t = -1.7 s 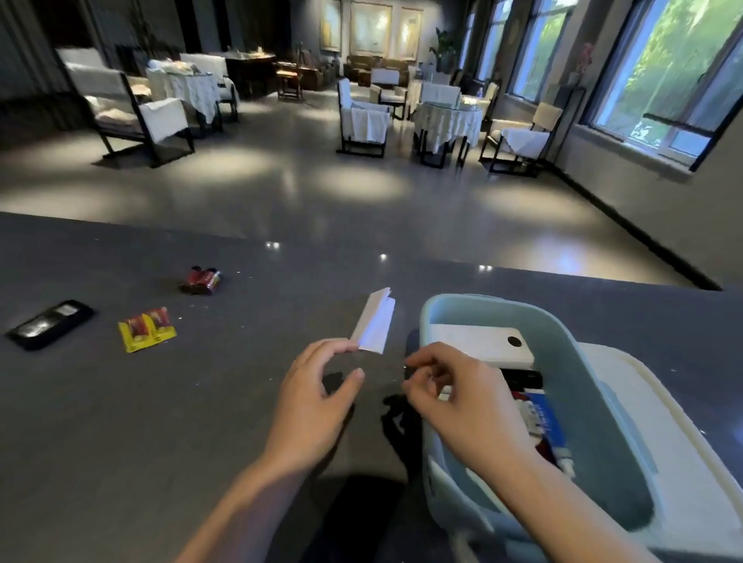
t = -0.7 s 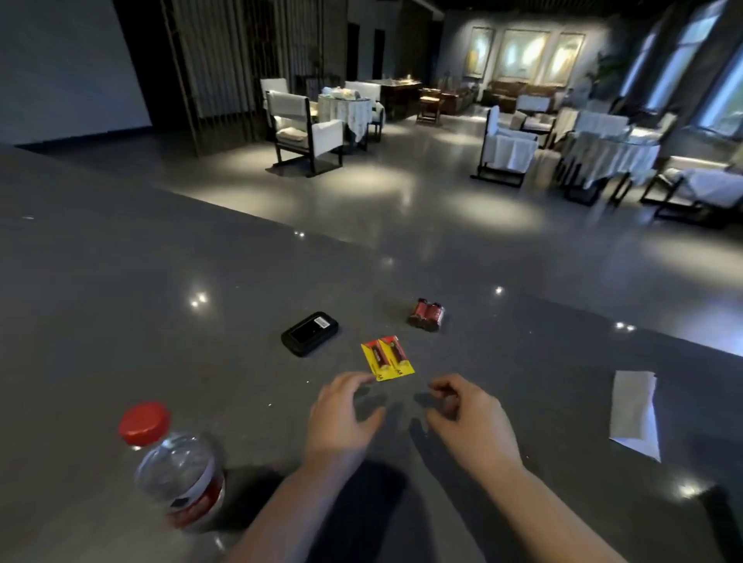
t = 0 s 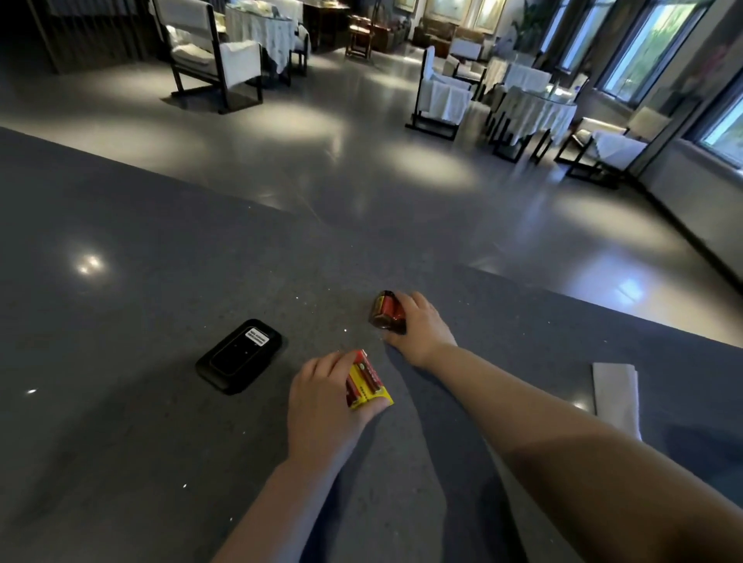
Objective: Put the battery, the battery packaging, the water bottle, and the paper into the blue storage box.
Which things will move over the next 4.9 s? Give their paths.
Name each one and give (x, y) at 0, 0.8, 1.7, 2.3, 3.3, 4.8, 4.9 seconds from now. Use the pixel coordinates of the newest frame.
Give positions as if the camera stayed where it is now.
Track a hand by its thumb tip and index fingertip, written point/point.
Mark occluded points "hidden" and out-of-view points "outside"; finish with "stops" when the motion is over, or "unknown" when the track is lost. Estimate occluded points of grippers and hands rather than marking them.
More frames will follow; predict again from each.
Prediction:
yellow battery blister pack: (365, 382) (671, 502) outside outside outside hidden hidden
pair of large red batteries: (389, 311) outside outside outside hidden hidden hidden
left hand: (392, 394)/(358, 343) outside/(677, 449) outside outside outside outside outside
right hand: (382, 331)/(398, 289) outside outside outside outside outside outside

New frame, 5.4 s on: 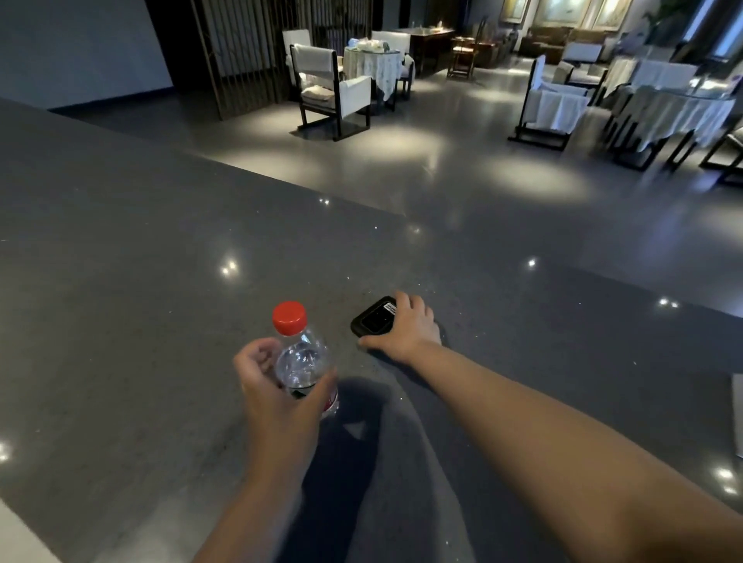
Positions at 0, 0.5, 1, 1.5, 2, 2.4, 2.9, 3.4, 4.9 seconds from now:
small black device with white label: (376, 318) (472, 367) hidden hidden outside outside outside stops
water bottle with red cap: (304, 366) (390, 358) outside outside outside outside outside hidden outside
folded white paper: (737, 414) (737, 414) (737, 414) (737, 414) (737, 414) (737, 414) (737, 414) (737, 414) outside
left hand: (341, 372)/(282, 343) (424, 383)/(380, 338) outside outside outside outside outside unknown
right hand: (360, 340)/(396, 296) (435, 395)/(478, 322) outside outside outside outside outside unknown

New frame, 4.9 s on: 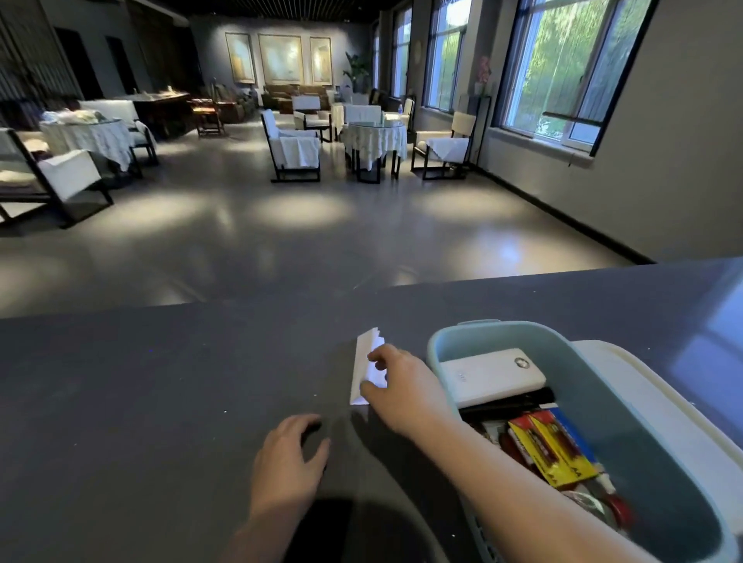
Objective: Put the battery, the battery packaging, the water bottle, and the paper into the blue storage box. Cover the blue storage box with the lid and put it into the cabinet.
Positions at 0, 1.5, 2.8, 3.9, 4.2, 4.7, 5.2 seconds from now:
folded white paper: (368, 367) (578, 408) (457, 417) (457, 417) (457, 417) hidden hidden
blue storage box: (569, 441) (569, 441) (445, 490) outside stops
white lid with blue handle: (662, 400) (662, 400) (662, 400) (649, 431) (711, 426) (508, 423) (452, 478)
left hand: (331, 440)/(323, 424) (521, 464)/(521, 445) outside (536, 451)/(529, 435) (539, 451)/(539, 438) (430, 460)/(438, 429) (426, 474)/(417, 431)
right hand: (368, 380)/(372, 354) (620, 419)/(618, 401) outside (654, 413)/(651, 406) (704, 407)/(709, 384) (520, 406)/(508, 381) (462, 443)/(438, 423)

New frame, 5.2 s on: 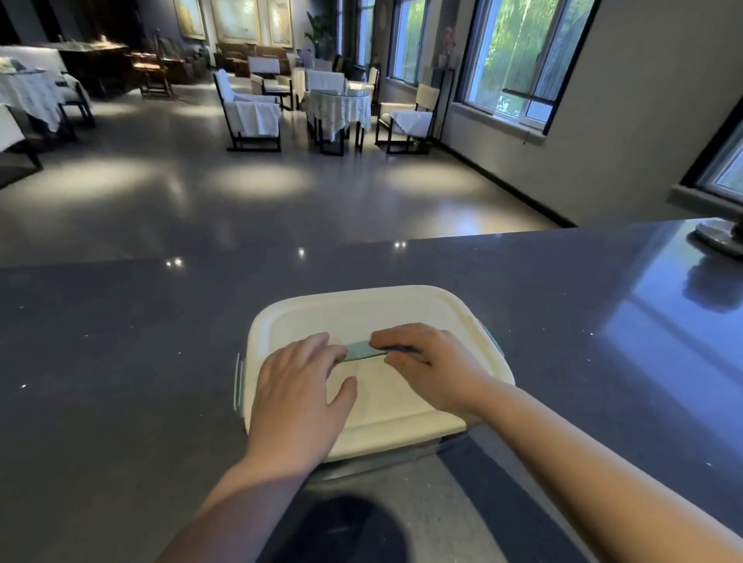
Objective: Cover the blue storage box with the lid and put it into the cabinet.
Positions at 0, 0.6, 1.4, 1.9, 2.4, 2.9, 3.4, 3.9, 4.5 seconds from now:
blue storage box: (374, 455) (374, 455) (374, 455) (374, 455) (374, 455) (390, 454) (376, 487) outside hidden
white lid with blue handle: (374, 366) (378, 363) (378, 363) (378, 363) (378, 363) (386, 364) (394, 389) outside hidden
left hand: (356, 371)/(351, 341) (396, 359)/(383, 315) (291, 376)/(266, 339) (282, 393)/(258, 360) (279, 379)/(246, 344) (296, 368)/(257, 337) (315, 378)/(278, 331) (483, 524)/(470, 426) unknown
right hand: (390, 351)/(372, 338) (456, 343)/(479, 331) (337, 385)/(329, 340) (316, 393)/(309, 347) (316, 390)/(310, 345) (456, 340)/(462, 313) (487, 372)/(509, 343) outside unknown

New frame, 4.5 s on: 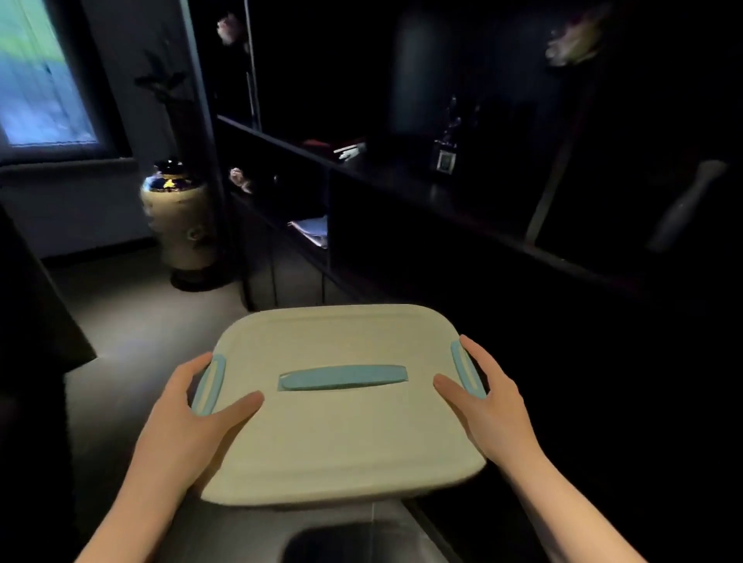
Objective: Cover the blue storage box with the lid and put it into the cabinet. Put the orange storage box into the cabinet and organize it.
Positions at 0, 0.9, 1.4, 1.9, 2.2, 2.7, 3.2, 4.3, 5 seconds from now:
blue storage box: (346, 501) (384, 369) (386, 320) (392, 300) (394, 292) (391, 281) (405, 283) hidden hidden
white lid with blue handle: (342, 395) (404, 311) (407, 280) (409, 261) (413, 256) (406, 250) (422, 260) hidden hidden
left hand: (263, 391)/(215, 351) (367, 297)/(354, 273) (383, 267)/(376, 252) (399, 282)/(406, 280) (403, 275)/(402, 277) (402, 275)/(405, 280) (458, 381)/(485, 383) unknown
right hand: (435, 378)/(459, 337) (446, 338)/(486, 327) (443, 307)/(478, 308) (398, 294)/(414, 291) (400, 285)/(414, 289) (401, 279)/(418, 282) (441, 428)/(476, 429) unknown

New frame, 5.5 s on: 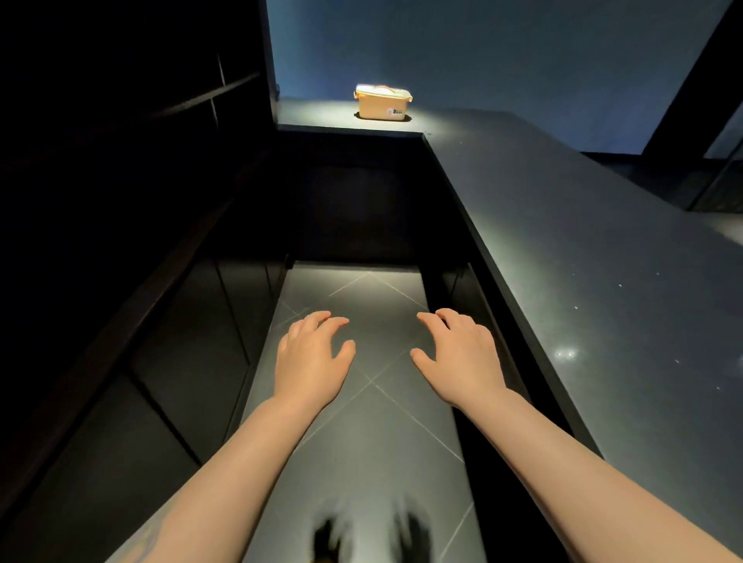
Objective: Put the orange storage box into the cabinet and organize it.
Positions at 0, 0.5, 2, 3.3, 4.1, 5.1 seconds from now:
orange storage box with white lid: (382, 102) (382, 102) (382, 102) (382, 92) (383, 83) (383, 83)
left hand: (349, 337)/(346, 315) (370, 218)/(368, 208) (378, 120)/(376, 117) (362, 88)/(361, 87) (396, 90)/(390, 88) (362, 89)/(353, 94)
right hand: (414, 343)/(420, 308) (401, 236)/(407, 223) (393, 130)/(395, 124) (401, 92)/(405, 91) (402, 95)/(408, 94) (362, 88)/(360, 86)

